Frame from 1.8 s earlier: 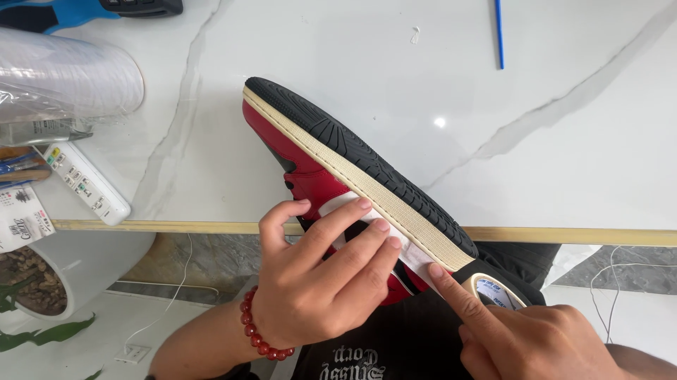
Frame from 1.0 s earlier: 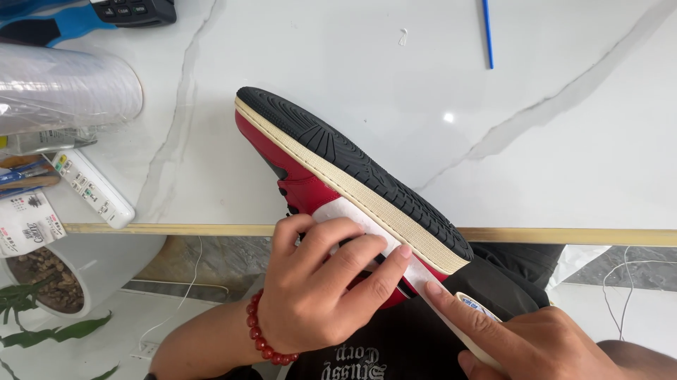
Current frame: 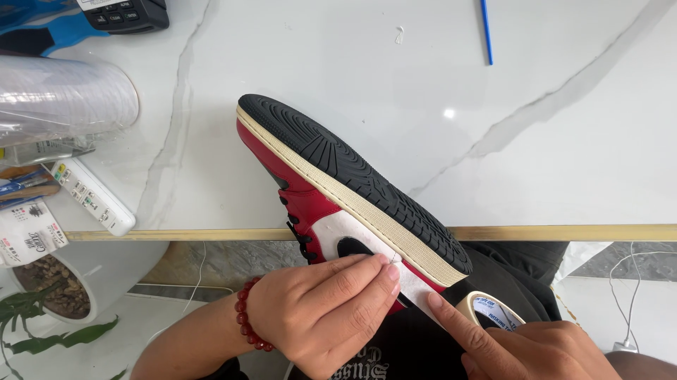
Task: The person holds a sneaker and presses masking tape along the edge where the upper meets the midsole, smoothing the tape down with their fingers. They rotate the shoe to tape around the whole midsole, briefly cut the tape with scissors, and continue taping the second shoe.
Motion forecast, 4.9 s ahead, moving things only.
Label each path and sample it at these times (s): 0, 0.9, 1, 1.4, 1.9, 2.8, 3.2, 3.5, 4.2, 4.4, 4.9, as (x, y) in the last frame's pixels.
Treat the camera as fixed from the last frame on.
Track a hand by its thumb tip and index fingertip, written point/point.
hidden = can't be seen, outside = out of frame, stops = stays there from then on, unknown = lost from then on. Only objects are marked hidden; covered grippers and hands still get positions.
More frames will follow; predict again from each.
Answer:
roll of masking tape: (492, 320) (495, 317) (495, 317) (493, 316) (493, 317) (495, 316) (496, 313) (491, 310) (496, 308) (501, 306) (512, 295)
left hand: (386, 288)/(391, 275) (376, 290)/(375, 280) (381, 290)/(377, 276) (383, 291)/(377, 279) (386, 281)/(387, 265) (392, 266)/(398, 258) (393, 270)/(398, 268) (392, 268)/(398, 263) (392, 333)/(407, 257) (383, 284)/(407, 261) (374, 262)/(380, 236)
right hand: (474, 358)/(442, 308) (474, 357)/(445, 301) (474, 357)/(444, 300) (474, 356)/(444, 301) (473, 356)/(445, 301) (473, 355)/(445, 298) (480, 347)/(445, 288) (475, 344)/(444, 291) (463, 342)/(435, 278) (466, 339)/(435, 274) (469, 327)/(436, 249)

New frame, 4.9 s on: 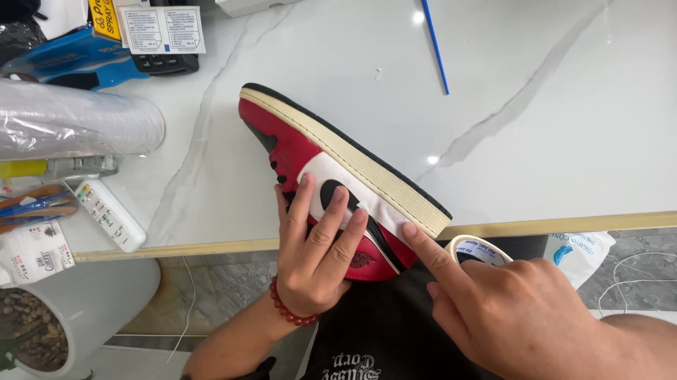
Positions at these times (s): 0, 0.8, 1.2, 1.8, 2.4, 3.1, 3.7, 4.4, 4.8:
red, white and black sneaker: (336, 182) (339, 169) (341, 167) (341, 172) (335, 179) (355, 200) (352, 201) (360, 211) (356, 226)
roll of masking tape: (479, 264) (470, 246) (469, 255) (474, 266) (479, 262) (518, 316) (521, 322) (497, 311) (495, 284)
left hand: (358, 237)/(361, 209) (379, 231)/(390, 209) (374, 226)/(392, 204) (373, 231)/(399, 216) (389, 249)/(396, 230) (387, 263)/(393, 245) (390, 268)/(391, 247) (400, 293)/(370, 253) (375, 277)/(336, 248)
right hand: (446, 298)/(412, 229) (436, 278)/(421, 229) (439, 288)/(421, 232) (451, 300)/(428, 240) (438, 286)/(422, 236) (474, 342)/(440, 296) (476, 347)/(434, 302) (460, 347)/(426, 290) (467, 329)/(433, 287)

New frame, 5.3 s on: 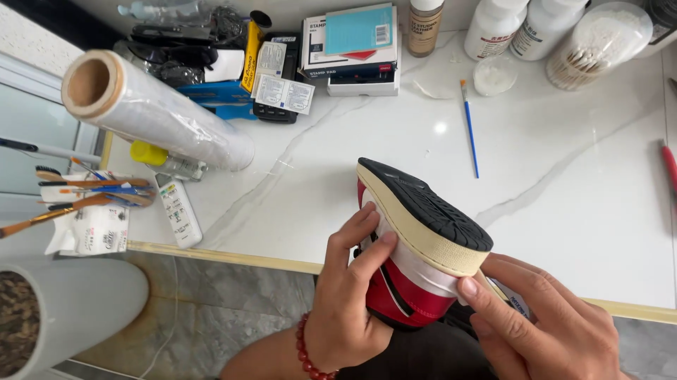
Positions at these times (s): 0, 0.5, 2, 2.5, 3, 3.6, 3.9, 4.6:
red, white and black sneaker: (415, 241) (403, 246) (384, 245) (359, 250) (345, 248) stops
roll of masking tape: (506, 303) (497, 311) (525, 317) (445, 291) (438, 291) (446, 297) stops
left hand: (412, 290)/(389, 234) (418, 311)/(388, 272) (399, 298)/(361, 270) (378, 297)/(330, 270) (350, 293)/(330, 290) (359, 296)/(323, 281) (351, 291)/(327, 282) (353, 286)/(324, 275)
right hand: (475, 314)/(460, 270) (471, 312)/(447, 286) (480, 345)/(443, 316) (431, 306)/(395, 278) (428, 314)/(397, 282) (440, 314)/(404, 286) stops

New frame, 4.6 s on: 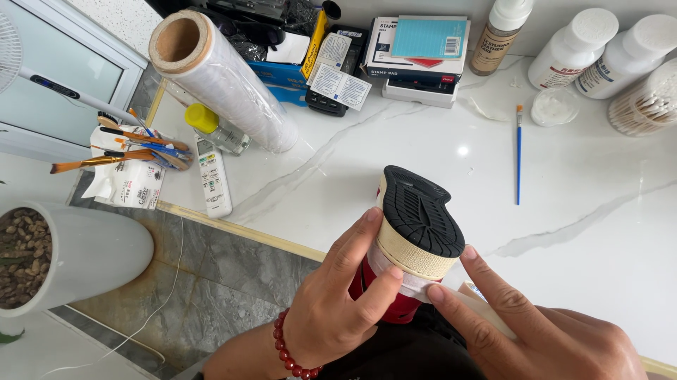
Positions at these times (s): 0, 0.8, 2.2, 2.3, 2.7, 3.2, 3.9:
red, white and black sneaker: (413, 245) (411, 240) (381, 230) (380, 229) (380, 226) (386, 223) (381, 218)
roll of masking tape: (487, 309) (482, 312) (438, 286) (437, 285) (441, 292) (438, 311) (438, 281)
left hand: (406, 284)/(398, 265) (399, 278)/(392, 262) (368, 273)/(370, 255) (365, 271)/(370, 256) (358, 270)/(360, 252) (372, 264)/(361, 249) (350, 263)/(351, 233)
right hand: (477, 326)/(444, 293) (470, 328)/(436, 289) (436, 300)/(392, 270) (434, 300)/(395, 269) (435, 299)/(403, 276) (426, 320)/(398, 286) (438, 303)/(393, 249)

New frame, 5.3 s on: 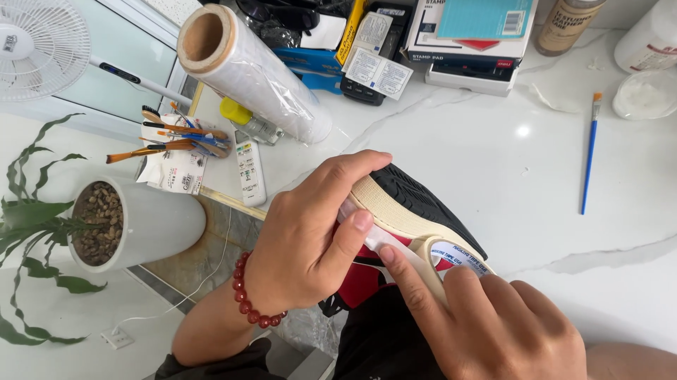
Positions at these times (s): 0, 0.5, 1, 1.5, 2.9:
roll of masking tape: (457, 268) (470, 291) (462, 282) (442, 269) (457, 267)
left hand: (363, 210)/(377, 155) (366, 225)/(374, 164) (365, 232)/(365, 168) (368, 240)/(368, 168) (364, 236)/(362, 165)
right hand: (445, 287)/(401, 255) (446, 312)/(409, 278) (432, 291)/(406, 262) (424, 286)/(389, 246) (431, 285)/(392, 240)

